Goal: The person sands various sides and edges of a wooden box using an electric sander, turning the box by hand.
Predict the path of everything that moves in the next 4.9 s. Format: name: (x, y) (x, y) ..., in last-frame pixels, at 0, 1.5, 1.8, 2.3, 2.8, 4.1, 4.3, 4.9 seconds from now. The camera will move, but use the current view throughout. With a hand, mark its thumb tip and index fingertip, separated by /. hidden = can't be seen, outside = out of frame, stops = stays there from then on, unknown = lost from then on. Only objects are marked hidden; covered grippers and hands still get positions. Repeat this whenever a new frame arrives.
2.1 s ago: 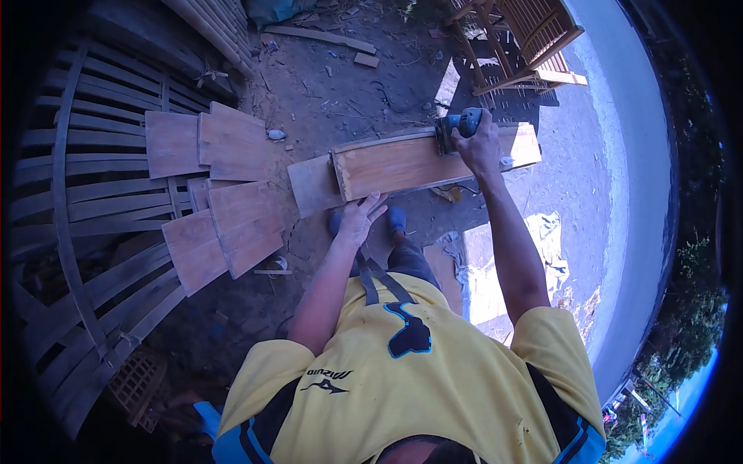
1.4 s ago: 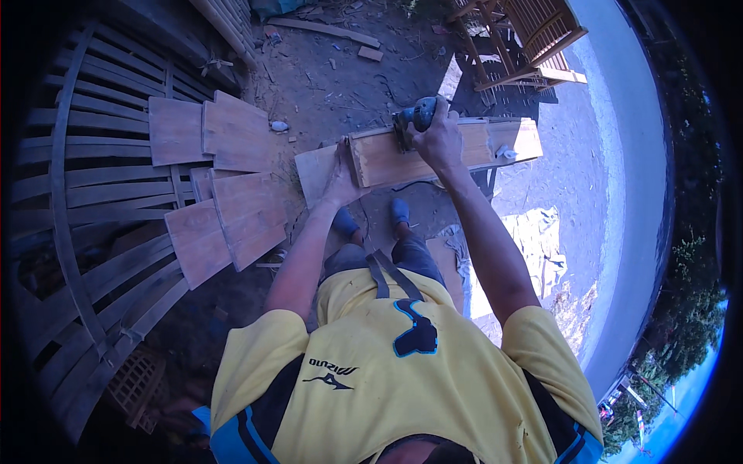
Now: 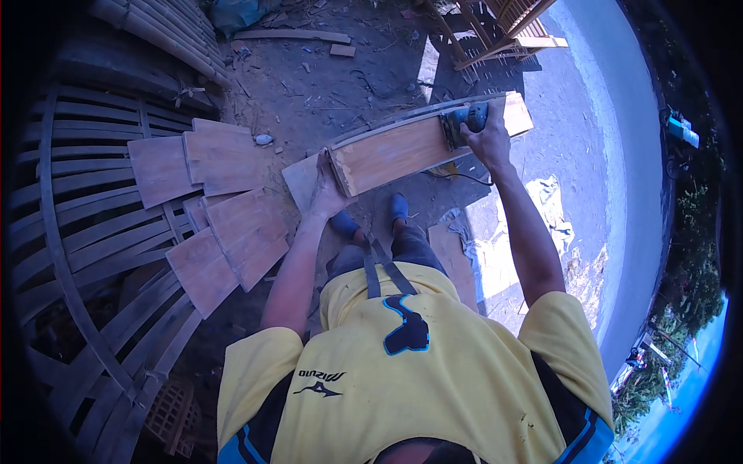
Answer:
blue electric sander: (463, 121) (479, 116) (474, 127) (461, 142) (460, 115) (375, 148) (353, 142) (362, 155)
long wooden box: (401, 152) (410, 144) (407, 148) (406, 149) (416, 143) (401, 152) (405, 148) (410, 148)
left hand: (358, 194)/(321, 149) (351, 196)/(317, 151) (353, 196)/(317, 150) (351, 194)/(319, 150) (348, 183)/(322, 150) (359, 191)/(327, 147) stops
right hand: (462, 126)/(487, 103) (474, 127)/(495, 104) (476, 134)/(493, 106) (457, 151)/(481, 124) (452, 125)/(478, 105) (365, 158)/(389, 118) (358, 152)/(378, 111) (361, 165)/(382, 125)

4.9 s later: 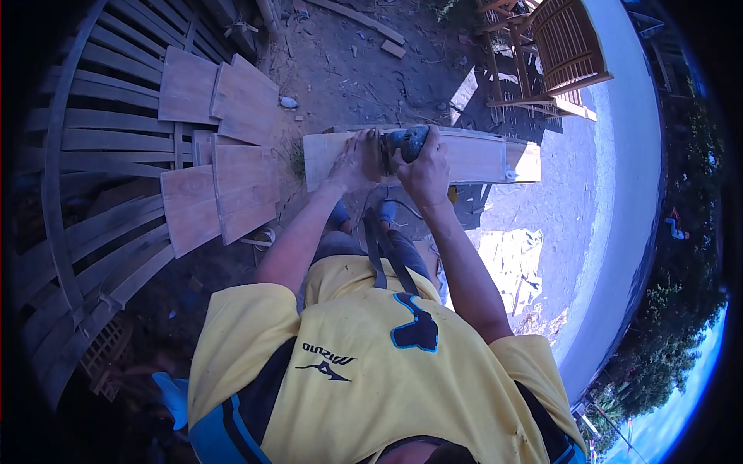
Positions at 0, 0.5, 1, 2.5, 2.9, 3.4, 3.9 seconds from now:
blue electric sander: (403, 146) (392, 177) (441, 167) (485, 167) (425, 153) (444, 153) (465, 172)
long wooden box: (446, 157) (438, 156) (435, 152) (420, 142) (424, 142) (419, 145) (422, 149)
left hand: (382, 180)/(368, 128) (376, 172)/(362, 126) (380, 178)/(364, 124) (376, 163)/(357, 146) (376, 164)/(357, 147) (372, 168)/(359, 171) (373, 168)/(354, 148)
right hand: (399, 155)/(432, 126) (387, 184)/(412, 147) (438, 178)/(454, 141) (487, 174)/(485, 144) (434, 161)/(419, 128) (455, 163)/(441, 131) (472, 181)/(468, 149)

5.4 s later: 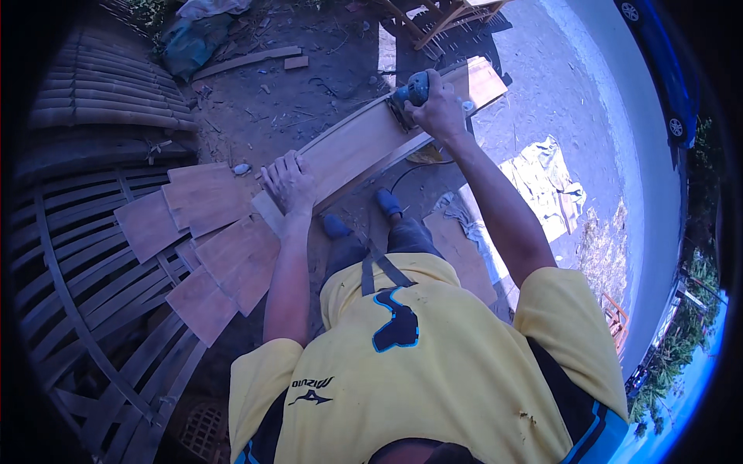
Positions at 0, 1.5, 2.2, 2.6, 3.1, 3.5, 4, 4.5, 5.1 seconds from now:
blue electric sander: (409, 96) (415, 80) (333, 114) (402, 106) (408, 101) (405, 121) (336, 184) (358, 132) (381, 116)
left hand: (298, 160)/(291, 154) (304, 164)/(295, 157) (300, 163)/(292, 157) (301, 161)/(294, 156) (301, 159)/(295, 154) (298, 162)/(294, 153) (279, 164)/(272, 158) (264, 169)/(284, 165) (253, 180)/(259, 167)
right hand: (403, 109)/(422, 75) (414, 80)/(438, 56) (336, 130)/(347, 87) (402, 112)/(421, 77) (403, 110)/(426, 79) (401, 132)/(424, 97) (346, 195)/(351, 149) (357, 137)/(373, 98) (375, 129)/(406, 93)

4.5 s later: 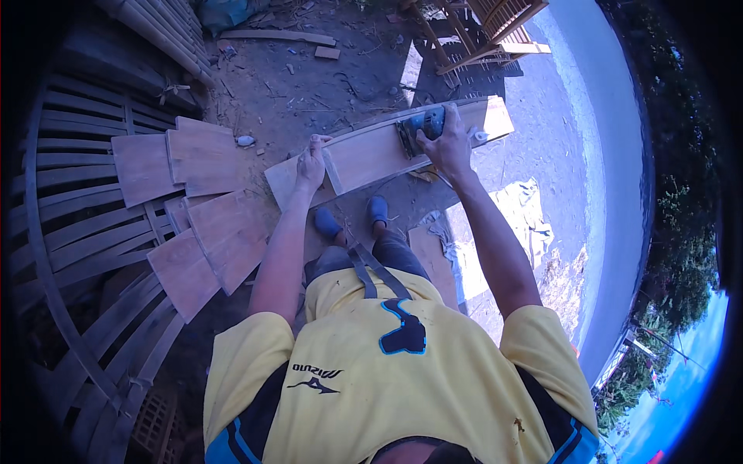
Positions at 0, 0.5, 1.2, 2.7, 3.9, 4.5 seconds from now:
blue electric sander: (420, 129) (442, 122) (382, 154) (434, 136) (413, 146) (394, 150)
left hand: (313, 135)/(326, 139) (302, 141)/(304, 132) (383, 148)/(376, 125) (435, 138)/(440, 117) (415, 149)/(413, 124) (400, 150)/(389, 129)
right hand: (419, 133)/(443, 105) (435, 131)/(467, 111) (430, 150)/(424, 135) (475, 204)/(472, 197) (471, 199)/(468, 192) (469, 186)/(466, 180)

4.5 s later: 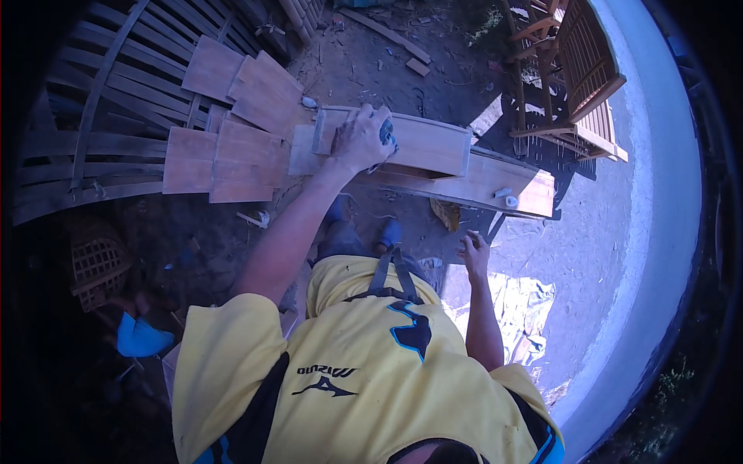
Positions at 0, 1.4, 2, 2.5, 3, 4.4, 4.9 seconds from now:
blue electric sander: (383, 139) (368, 133) (448, 148) (342, 108) (365, 105) (376, 115) (394, 131)
left hand: (389, 142)/(387, 118) (396, 118)/(385, 108) (352, 145)/(320, 131) (329, 146)/(328, 136) (337, 146)/(330, 139) (321, 145)/(316, 139) (320, 145)/(316, 140)
right hand: (466, 236)/(468, 230) (392, 114)/(400, 107) (452, 153)/(459, 114) (341, 111)/(347, 74) (357, 96)/(374, 68) (367, 136)/(384, 95) (386, 148)/(416, 111)

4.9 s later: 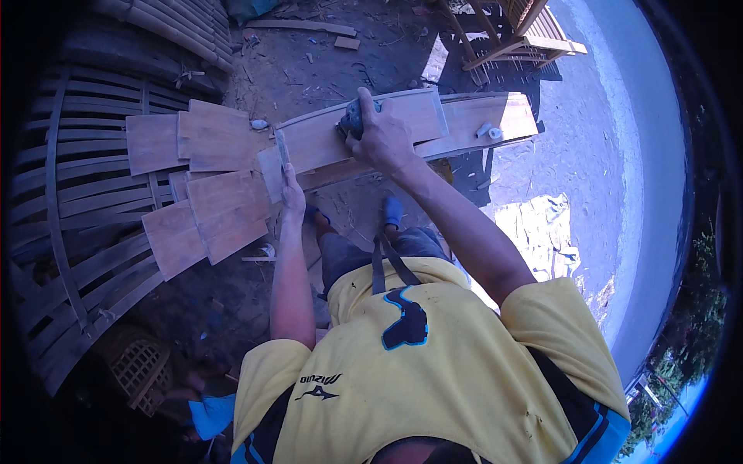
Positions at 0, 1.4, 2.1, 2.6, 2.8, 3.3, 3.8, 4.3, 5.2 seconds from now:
blue electric sander: (354, 121) (487, 275) (493, 210) (468, 158) (429, 125) (395, 72) (383, 60) (383, 56) (437, 168)
long wooden box: (362, 133) (349, 135) (331, 116) (333, 137) stops
left hand: (288, 165)/(282, 161) (415, 132)/(395, 128) (272, 139)/(270, 131) (283, 169)/(293, 163) (297, 153)/(291, 152) (323, 119)/(305, 116) (318, 117)/(301, 113) (314, 117)/(297, 113) (309, 121)/(295, 117)
right hand: (354, 141)/(367, 91) (489, 274)/(511, 273) (493, 213)/(517, 196) (470, 167)/(497, 132) (435, 136)/(452, 90) (398, 78)/(409, 36) (385, 71)/(399, 30) (385, 73)/(398, 32) (439, 184)/(447, 134)

